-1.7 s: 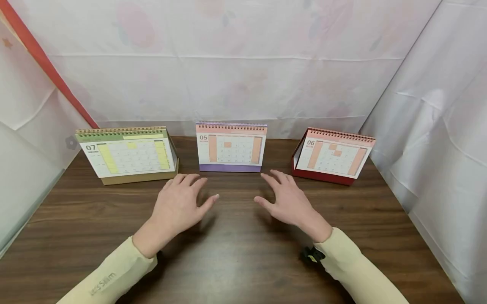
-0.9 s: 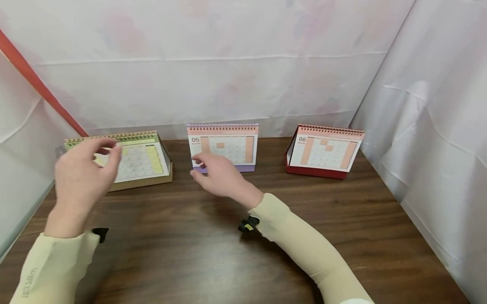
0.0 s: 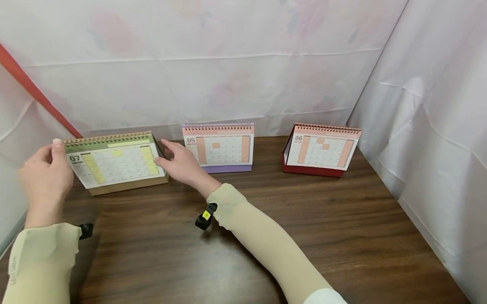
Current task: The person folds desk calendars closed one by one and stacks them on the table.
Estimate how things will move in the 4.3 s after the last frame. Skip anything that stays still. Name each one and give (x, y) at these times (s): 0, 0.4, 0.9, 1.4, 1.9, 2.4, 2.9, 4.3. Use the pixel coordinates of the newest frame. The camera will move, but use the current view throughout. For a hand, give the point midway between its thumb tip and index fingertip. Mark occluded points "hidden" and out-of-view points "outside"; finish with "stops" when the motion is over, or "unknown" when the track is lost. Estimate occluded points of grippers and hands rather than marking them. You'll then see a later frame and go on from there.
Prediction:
white desk calendar with tan base: (117, 164) (117, 164) (117, 164) (116, 164) (113, 163) (113, 160) (114, 162) (106, 167)
left hand: (45, 143) (48, 142) (49, 143) (48, 142) (46, 140) (42, 139) (34, 139) (35, 159)
right hand: (148, 148) (142, 147) (143, 144) (141, 138) (146, 131) (142, 124) (138, 128) (139, 157)

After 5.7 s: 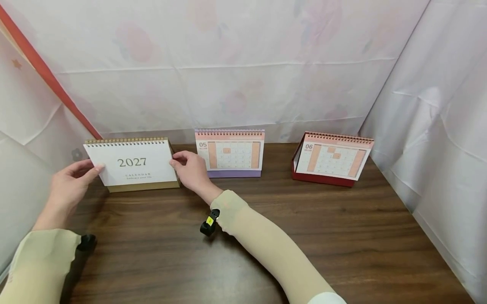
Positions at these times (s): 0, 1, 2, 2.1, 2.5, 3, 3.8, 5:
white desk calendar with tan base: (133, 165) (132, 164) (135, 171) (137, 173) (161, 176) (205, 177) (242, 184) (243, 189)
right hand: (163, 160) (162, 157) (170, 160) (174, 160) (198, 164) (240, 166) (274, 179) (274, 197)

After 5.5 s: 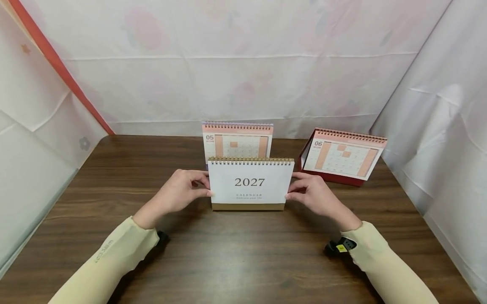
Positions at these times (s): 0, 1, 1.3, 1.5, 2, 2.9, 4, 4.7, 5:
white desk calendar with tan base: (250, 184) (249, 187) (248, 193) (249, 196) (248, 203) (248, 207) stops
left hand: (203, 193) (205, 184) (206, 187) (207, 188) (208, 195) (207, 198) (219, 217) (217, 232) (217, 232)
right hand: (280, 196) (281, 193) (278, 195) (277, 196) (277, 201) (277, 203) (266, 216) (265, 232) (265, 232)

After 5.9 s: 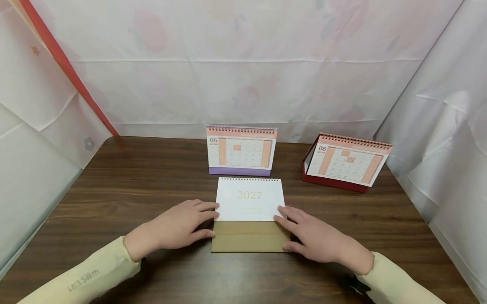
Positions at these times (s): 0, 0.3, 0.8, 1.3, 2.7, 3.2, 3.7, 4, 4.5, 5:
white desk calendar with tan base: (250, 214) (250, 214) (250, 214) (251, 213) (209, 219) (174, 218) (152, 218) stops
left hand: (210, 226) (208, 217) (210, 203) (212, 203) (172, 200) (141, 199) (119, 196) (117, 195) (117, 190) (162, 176)
right hand: (272, 233) (279, 225) (279, 225) (279, 223) (240, 210) (205, 206) (182, 207) (182, 209) (185, 208) (214, 181)

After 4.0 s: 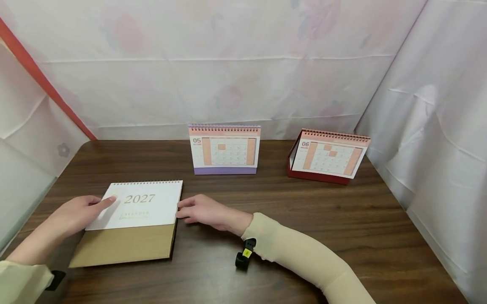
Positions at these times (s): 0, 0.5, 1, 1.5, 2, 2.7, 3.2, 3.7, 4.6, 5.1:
left hand: (96, 202) (96, 196) (144, 180) (174, 142) (186, 134) stops
right hand: (167, 212) (170, 211) (198, 182) (253, 143) (257, 135) (255, 136) (259, 135) (262, 133) stops

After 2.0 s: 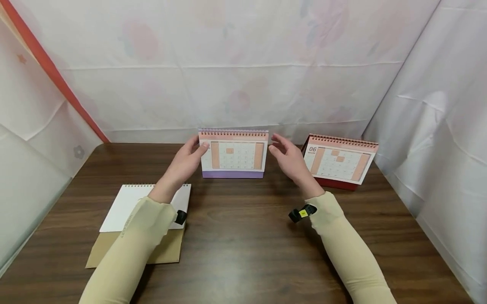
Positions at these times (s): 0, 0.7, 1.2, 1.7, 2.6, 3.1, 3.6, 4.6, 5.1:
right hand: (265, 139) (263, 140) (266, 139) (270, 137) (272, 135) (271, 136) (272, 137) (274, 143) (275, 141)

